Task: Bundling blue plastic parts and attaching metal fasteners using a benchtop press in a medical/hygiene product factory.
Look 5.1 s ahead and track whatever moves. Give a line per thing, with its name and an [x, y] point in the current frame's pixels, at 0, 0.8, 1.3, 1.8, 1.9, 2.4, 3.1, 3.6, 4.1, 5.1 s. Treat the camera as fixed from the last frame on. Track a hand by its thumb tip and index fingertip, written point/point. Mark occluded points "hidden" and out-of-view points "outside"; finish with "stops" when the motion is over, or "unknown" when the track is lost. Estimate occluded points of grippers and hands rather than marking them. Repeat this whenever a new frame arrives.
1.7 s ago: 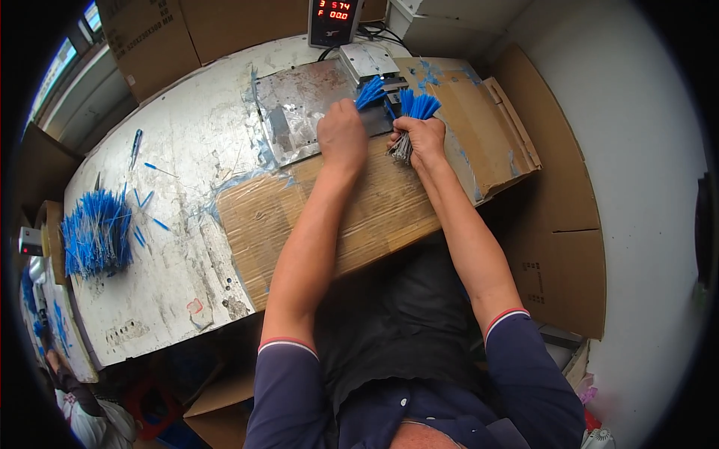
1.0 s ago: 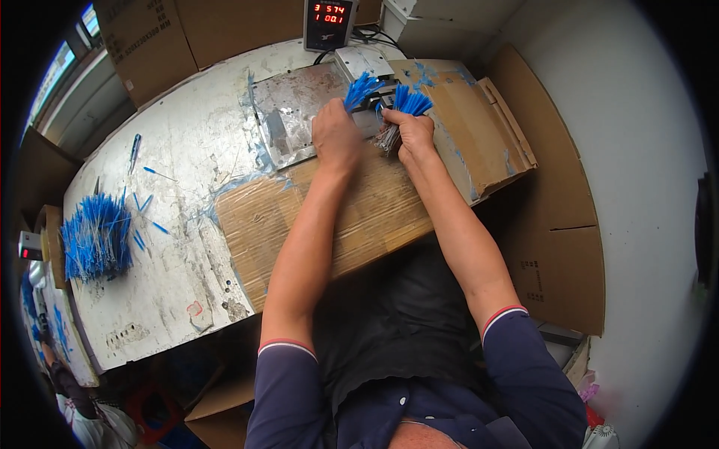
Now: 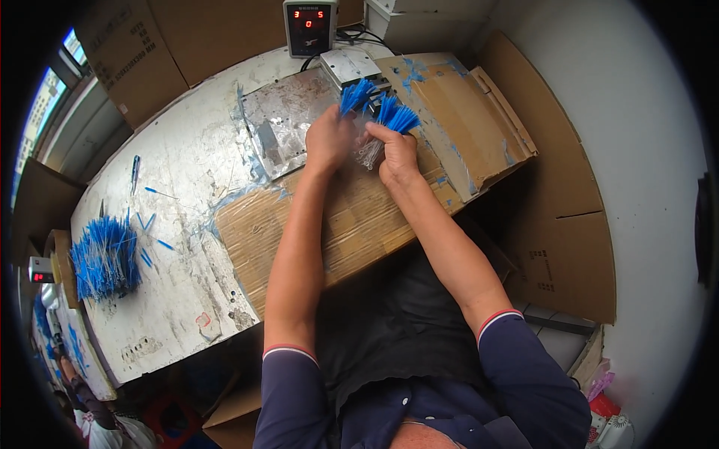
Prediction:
small bundle of blue-tipped metal pins: [353, 101] [343, 112] [348, 119] [338, 137] [332, 137] [323, 147] [335, 118] [340, 122] [309, 118] [342, 108]
thick bundle of blue-tipped metal pins: [392, 123] [406, 129] [404, 130] [395, 133] [390, 133] [387, 132] [379, 138] [383, 137] [393, 118] [391, 115]
left hand: [353, 116]/[348, 119] [352, 126]/[354, 128] [355, 137]/[357, 140] [346, 154]/[346, 155] [340, 154]/[340, 157] [332, 161]/[332, 166] [350, 125]/[349, 124] [360, 135]/[358, 130] [321, 116]/[326, 117] [337, 121]/[334, 122]
right hand: [367, 125]/[370, 123] [390, 122]/[386, 120] [387, 124]/[382, 125] [377, 133]/[376, 133] [373, 134]/[372, 133] [369, 130]/[367, 133] [360, 146]/[358, 140] [366, 146]/[363, 134] [372, 129]/[378, 129] [373, 116]/[376, 116]

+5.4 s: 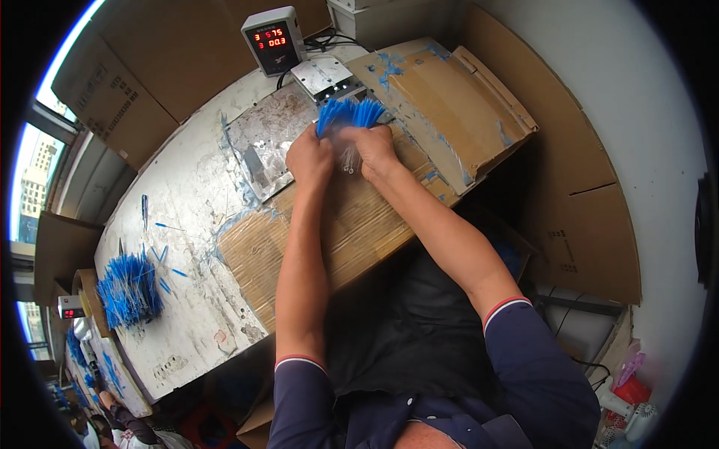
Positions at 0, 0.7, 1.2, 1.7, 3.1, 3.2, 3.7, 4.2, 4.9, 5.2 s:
small bundle of blue-tipped metal pins: [326, 122] [320, 131] [307, 124] [284, 127] [322, 118] [326, 118] [331, 116] [305, 117] [326, 116] [330, 116]
thick bundle of blue-tipped metal pins: [361, 123] [380, 108] [376, 114] [402, 117] [378, 113] [377, 116] [379, 114] [373, 105] [379, 116] [378, 117]
left hand: [323, 139]/[324, 133] [330, 136]/[331, 140] [322, 127]/[324, 130] [299, 120]/[307, 122] [317, 136]/[315, 127] [318, 135]/[317, 124] [320, 136]/[319, 126] [300, 127]/[298, 123] [319, 134]/[316, 127] [320, 135]/[319, 129]
right hand: [338, 132]/[339, 124] [361, 110]/[363, 109] [358, 120]/[361, 117] [378, 115]/[381, 112] [362, 120]/[365, 119] [362, 121]/[366, 118] [361, 127]/[366, 128] [358, 119]/[362, 121] [362, 123]/[367, 122] [361, 126]/[365, 126]

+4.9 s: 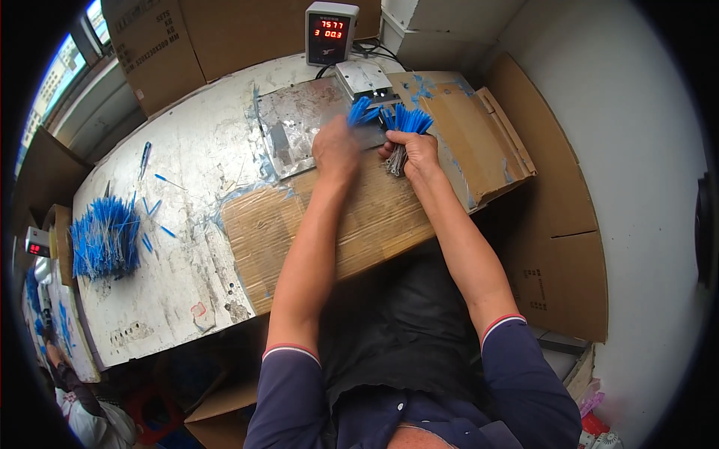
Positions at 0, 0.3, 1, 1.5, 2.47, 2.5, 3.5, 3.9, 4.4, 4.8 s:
small bundle of blue-tipped metal pins: [357, 116] [361, 117] [343, 109] [357, 114] [344, 107] [344, 107] [361, 113] [354, 104] [313, 105] [335, 107]
thick bundle of blue-tipped metal pins: [406, 129] [405, 129] [402, 119] [398, 127] [398, 120] [398, 120] [408, 127] [383, 137] [422, 136] [388, 139]
left hand: [346, 131]/[344, 124] [346, 132]/[346, 126] [338, 119]/[335, 115] [352, 124]/[345, 125] [339, 119]/[335, 120] [339, 119]/[335, 120] [347, 128]/[346, 126] [356, 116]/[353, 116] [325, 110]/[322, 111] [345, 117]/[341, 115]
right hand: [389, 131]/[393, 132] [388, 134]/[390, 135] [383, 125]/[387, 127] [381, 126]/[384, 128] [380, 127]/[385, 130] [380, 127]/[385, 130] [392, 131]/[395, 130] [365, 146]/[370, 141] [402, 132]/[407, 131] [372, 151]/[374, 140]

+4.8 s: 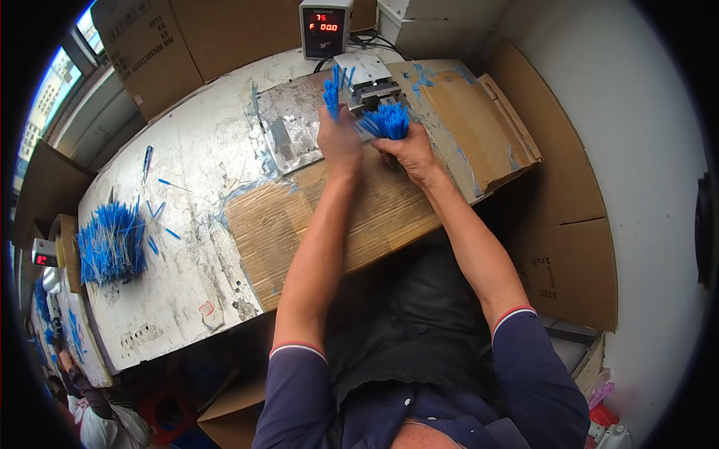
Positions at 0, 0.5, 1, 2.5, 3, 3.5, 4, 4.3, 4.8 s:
small bundle of blue-tipped metal pins: [334, 100] [328, 100] [328, 99] [343, 100] [345, 101] [356, 104] [348, 98] [345, 97] [339, 96]
thick bundle of blue-tipped metal pins: [389, 129] [405, 116] [406, 115] [402, 110] [399, 111] [406, 117] [396, 119] [393, 119] [389, 123]
right hand: [373, 142]/[375, 131] [387, 122]/[395, 122] [388, 124]/[395, 124] [381, 120]/[387, 124] [380, 115]/[384, 120] [388, 118]/[391, 120] [378, 129]/[380, 130] [372, 129]/[372, 130] [372, 137]/[373, 127]

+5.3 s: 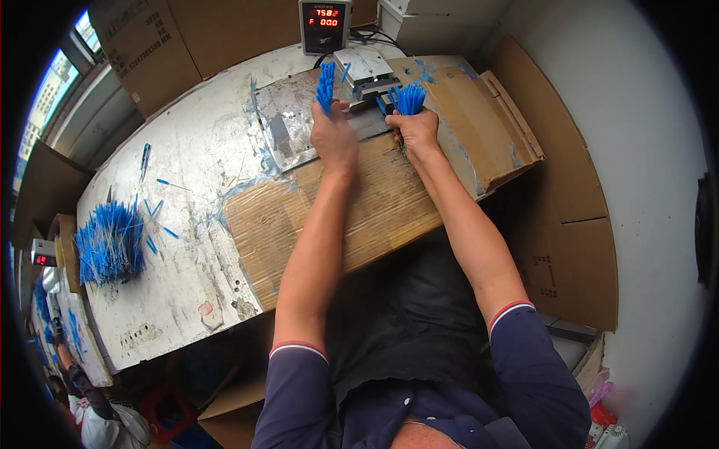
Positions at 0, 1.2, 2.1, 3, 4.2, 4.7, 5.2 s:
small bundle of blue-tipped metal pins: [326, 93] [359, 99] [349, 95] [348, 95] [340, 94] [355, 99] [359, 103]
left hand: [334, 102]/[335, 103] [350, 118]/[348, 111] [342, 114]/[340, 109] [342, 112]/[338, 106] [337, 113]/[333, 106] [350, 114]/[346, 110] [347, 118]/[346, 114]
right hand: [387, 120]/[396, 112] [389, 118]/[394, 112] [386, 116]/[388, 120] [386, 116]/[389, 119] [384, 107]/[390, 109] [383, 114]/[388, 120] [385, 120]/[389, 125]

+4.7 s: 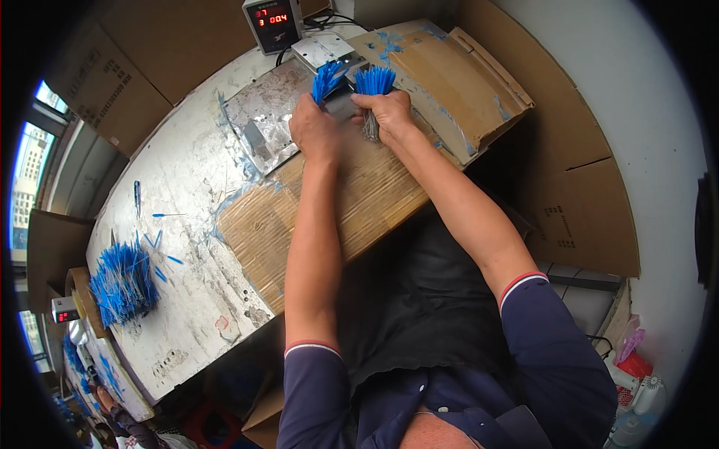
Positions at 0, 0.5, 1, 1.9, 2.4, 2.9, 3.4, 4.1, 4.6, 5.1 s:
small bundle of blue-tipped metal pins: [322, 86] [328, 90] [310, 87] [328, 89] [309, 87] [320, 86] [329, 89] [307, 84] [306, 87] [294, 93]
left hand: [321, 102]/[316, 99] [319, 107]/[318, 104] [308, 105]/[305, 103] [321, 105]/[317, 99] [310, 107]/[306, 105] [318, 99]/[313, 101] [324, 105]/[319, 102] [316, 98]/[313, 96] [328, 92]/[328, 89] [317, 95]/[314, 93]
right hand: [353, 95]/[360, 99] [357, 100]/[362, 104] [351, 96]/[356, 97] [359, 100]/[364, 100] [357, 99]/[361, 100] [357, 91]/[361, 95] [358, 100]/[364, 98] [349, 111]/[356, 105] [345, 108]/[348, 105] [344, 111]/[349, 109]

